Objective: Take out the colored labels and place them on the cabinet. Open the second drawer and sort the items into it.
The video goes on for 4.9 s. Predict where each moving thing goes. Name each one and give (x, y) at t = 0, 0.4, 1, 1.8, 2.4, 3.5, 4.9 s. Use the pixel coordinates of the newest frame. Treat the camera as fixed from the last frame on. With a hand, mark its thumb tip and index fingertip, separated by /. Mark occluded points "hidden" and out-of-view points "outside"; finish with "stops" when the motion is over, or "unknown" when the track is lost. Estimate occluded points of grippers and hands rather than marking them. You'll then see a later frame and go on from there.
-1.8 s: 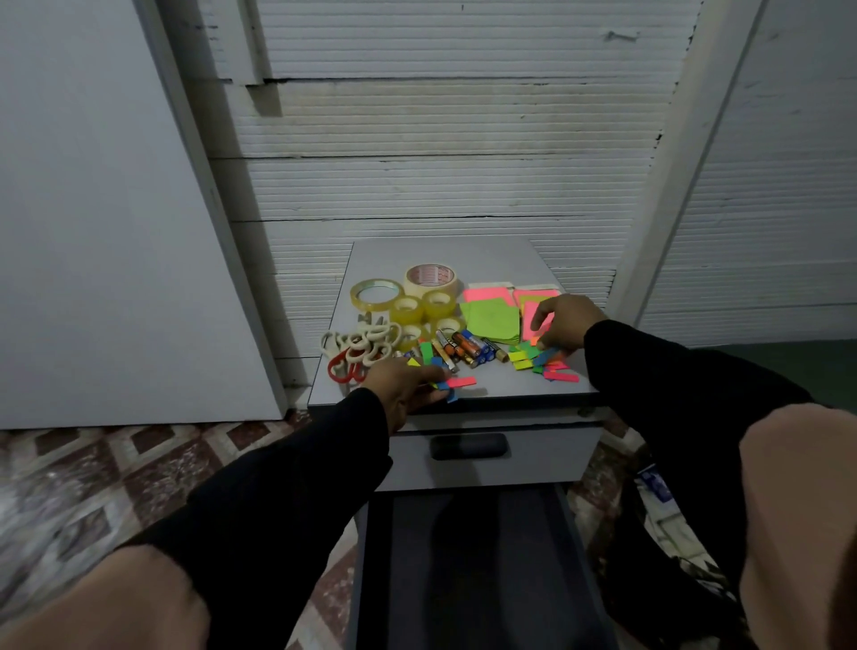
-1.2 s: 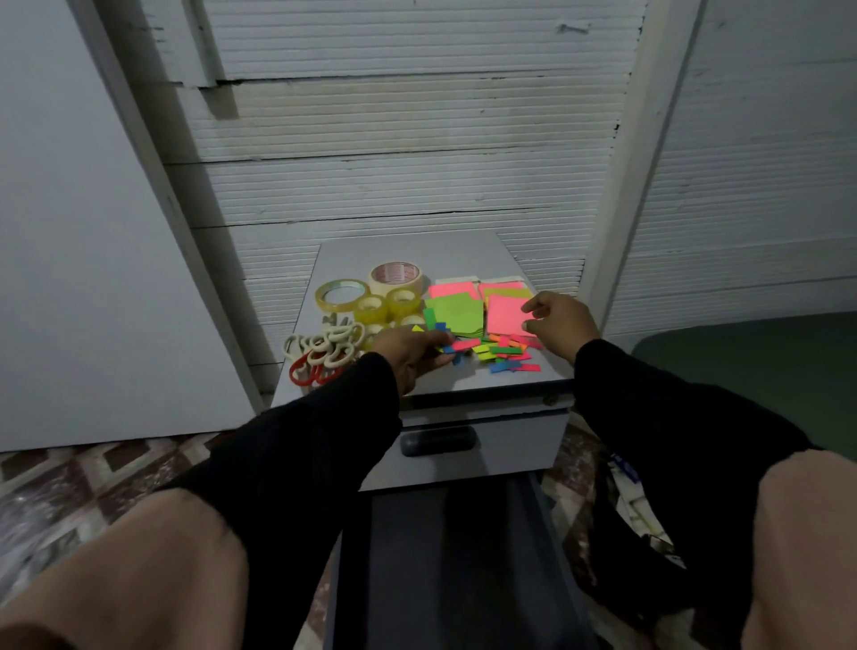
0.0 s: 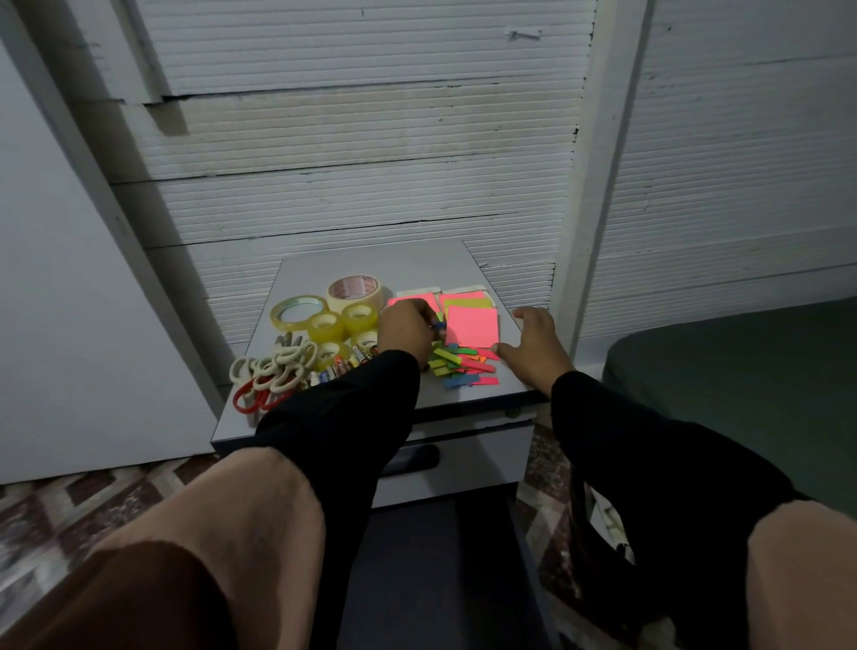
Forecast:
bunch of colored label strips: (439, 327) (440, 354) (449, 357) stops
empty dark gray drawer: (435, 574) (435, 574) (435, 574) (441, 594) (441, 600) (437, 543) (433, 519)
gray drawer with cardboard dividers: (420, 464) (420, 464) (420, 464) (420, 464) (420, 464) (420, 464) (405, 476)
left hand: (433, 334)/(437, 329) (435, 338)/(422, 318) (395, 492)/(382, 460) outside outside (324, 613)/(301, 625) (334, 592)/(339, 537)
right hand: (494, 342)/(514, 308) (487, 350)/(505, 315) (473, 442)/(471, 399) outside outside (477, 575)/(476, 562) (424, 517)/(407, 486)

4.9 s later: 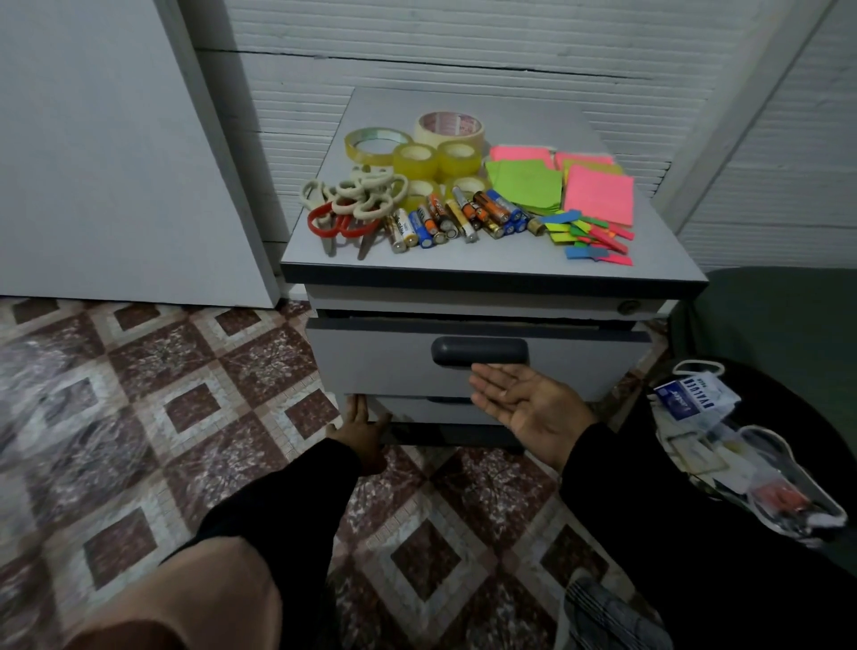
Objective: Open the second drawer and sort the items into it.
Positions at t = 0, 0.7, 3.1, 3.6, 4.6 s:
gray drawer with cardboard dividers: (479, 355) (487, 389) (482, 446) (478, 453) (478, 453)
left hand: (378, 453)/(386, 405) (408, 448)/(392, 397) (373, 618)/(381, 546) (411, 303)/(404, 301) (423, 163)/(414, 114)
right hand: (499, 399)/(483, 365) (512, 495)/(491, 462) (617, 581)/(608, 567) (520, 326)/(505, 333) (454, 170)/(472, 120)

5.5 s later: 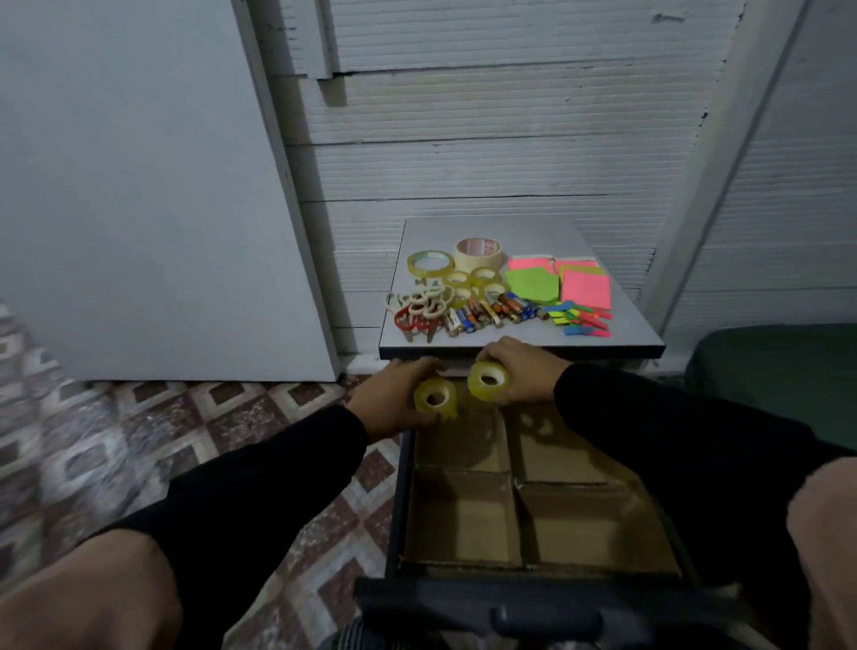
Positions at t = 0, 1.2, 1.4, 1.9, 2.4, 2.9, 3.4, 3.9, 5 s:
small yellowish tape roll: (435, 398) (445, 436) (444, 448) (444, 453) (444, 458) stops
small yellowish tape roll: (489, 379) (478, 468) stops
small yellowish tape roll: (485, 277) (485, 277) (485, 277) (485, 277) (485, 277) (485, 277) (485, 277) (485, 276) (505, 225)
left hand: (441, 420)/(444, 371) (441, 443)/(449, 407) (443, 444)/(450, 421) (446, 455)/(446, 444) (455, 447)/(461, 427) (468, 364)/(466, 356) (453, 273)/(459, 273) (470, 277)/(450, 263) (465, 270)/(445, 237)
right hand: (484, 407)/(476, 365) (490, 455)/(485, 446) (482, 446)/(470, 426) (515, 429)/(506, 420) (511, 423)/(502, 410) (519, 348)/(510, 337) (509, 273)/(503, 272) (480, 277)/(483, 275) (499, 254)/(504, 228)

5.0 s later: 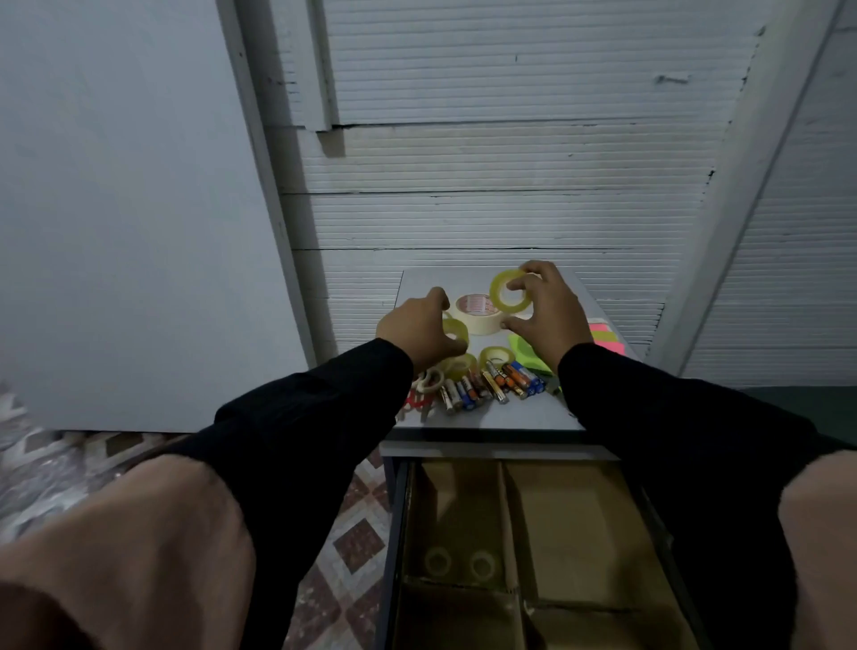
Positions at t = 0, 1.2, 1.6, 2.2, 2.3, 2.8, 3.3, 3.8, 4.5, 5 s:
small yellowish tape roll: (454, 335) (397, 505) (408, 509) (435, 518) (448, 528) hidden hidden hidden (437, 562) (437, 562)
small yellowish tape roll: (510, 291) (480, 551) (478, 559) stops
left hand: (465, 342)/(443, 303) (406, 523)/(399, 474) (416, 526)/(410, 477) (440, 532)/(444, 487) (448, 541)/(453, 497) (445, 544)/(439, 528) (447, 552)/(429, 539) (449, 549)/(443, 526) (464, 392)/(458, 385) (466, 334)/(449, 349)
right hand: (504, 323)/(509, 293) (490, 561)/(473, 517) (486, 562)/(470, 518) (485, 554)/(469, 512) (492, 532)/(477, 503) (538, 521)/(524, 496) (533, 523)/(520, 497) (527, 517)/(516, 484) (525, 393)/(514, 383) (503, 344)/(504, 348)

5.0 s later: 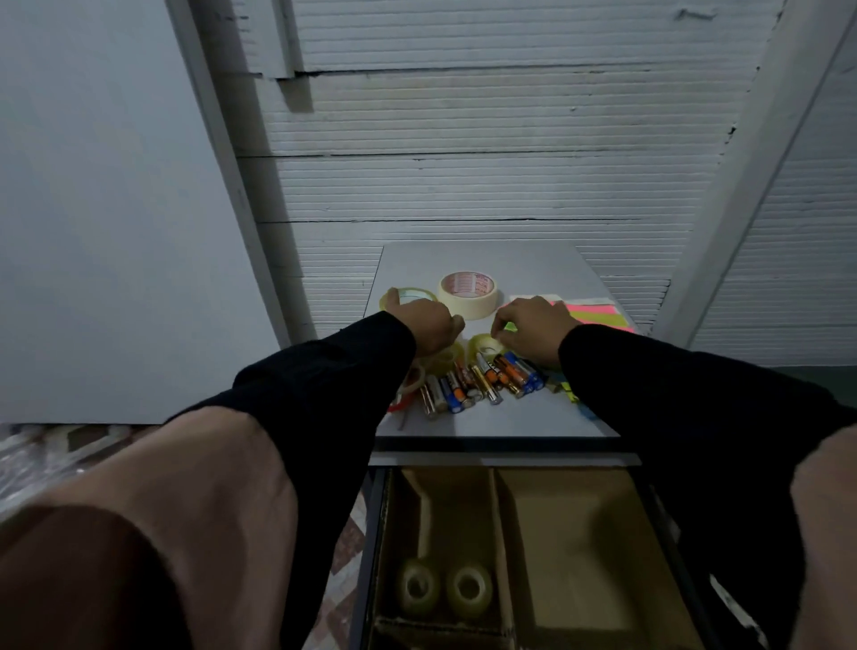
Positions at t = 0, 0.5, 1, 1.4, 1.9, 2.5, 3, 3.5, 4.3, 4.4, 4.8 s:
small yellowish tape roll: (446, 352) (451, 348) (466, 302) (454, 212) (445, 340) (385, 490) (392, 527) (417, 538) (428, 569) stops
small yellowish tape roll: (487, 347) (489, 338) (502, 294) (523, 241) (503, 360) (477, 533) (469, 562) (467, 571) (471, 565) stops
left hand: (452, 319)/(432, 337) (452, 322)/(444, 338) (456, 284)/(459, 294) (477, 242)/(452, 210) (480, 382)/(425, 303) (394, 527)/(382, 448) (397, 550)/(389, 490) (421, 565)/(414, 508) (422, 566)/(403, 555) stops
right hand: (495, 332)/(496, 335) (480, 313)/(493, 343) (496, 288)/(493, 289) (515, 281)/(524, 241) (499, 396)/(500, 325) (472, 573)/(458, 504) (474, 591)/(456, 522) (469, 602)/(454, 522) (530, 535)/(528, 478) (531, 532)/(527, 475) (526, 532)/(522, 476)

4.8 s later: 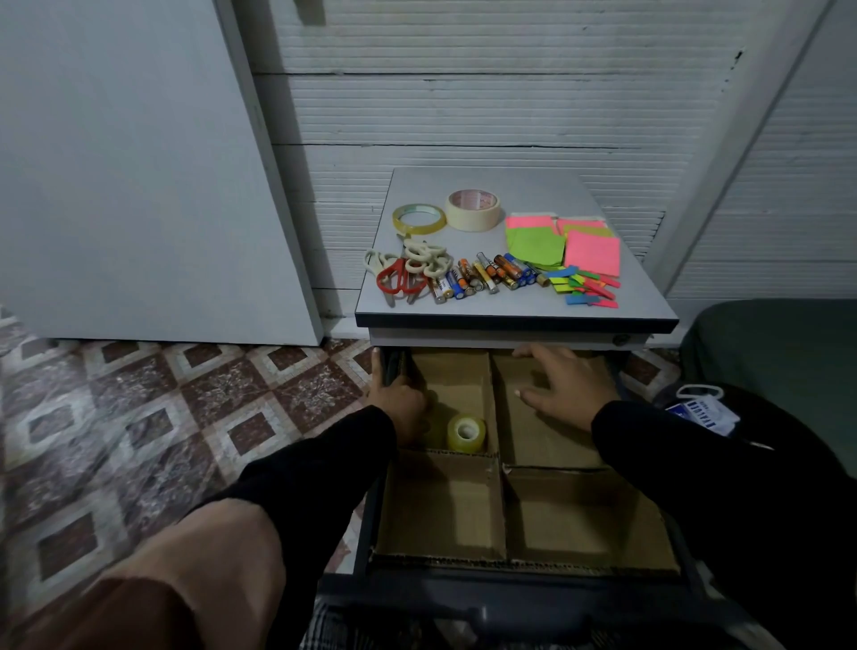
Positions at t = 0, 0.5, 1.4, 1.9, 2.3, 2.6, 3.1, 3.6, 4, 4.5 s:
wide thin clear-yellow tape ring: (419, 218) (419, 218) (423, 219) (428, 207) (421, 179) (411, 186) (383, 325) (353, 376) (342, 394) (351, 390)
cream masking tape roll: (473, 209) (473, 209) (471, 211) (475, 212) (478, 177) (478, 189) (460, 329) (455, 380) (450, 381) (446, 380)
left hand: (429, 419)/(417, 413) (442, 371)/(438, 363) (417, 215)/(415, 207) (419, 206)/(416, 208) (417, 177)/(409, 189) (414, 190)/(397, 202) (380, 336)/(356, 340) (349, 384)/(343, 384) (336, 399)/(330, 403) (343, 397)/(342, 396)
right hand: (513, 386)/(512, 349) (505, 362)/(500, 337) (483, 213)/(475, 194) (494, 208)/(482, 207) (504, 170)/(491, 179) (509, 187)/(494, 192) (490, 332)/(474, 325) (470, 382)/(461, 375) (463, 390)/(461, 390) (463, 394)/(459, 394)

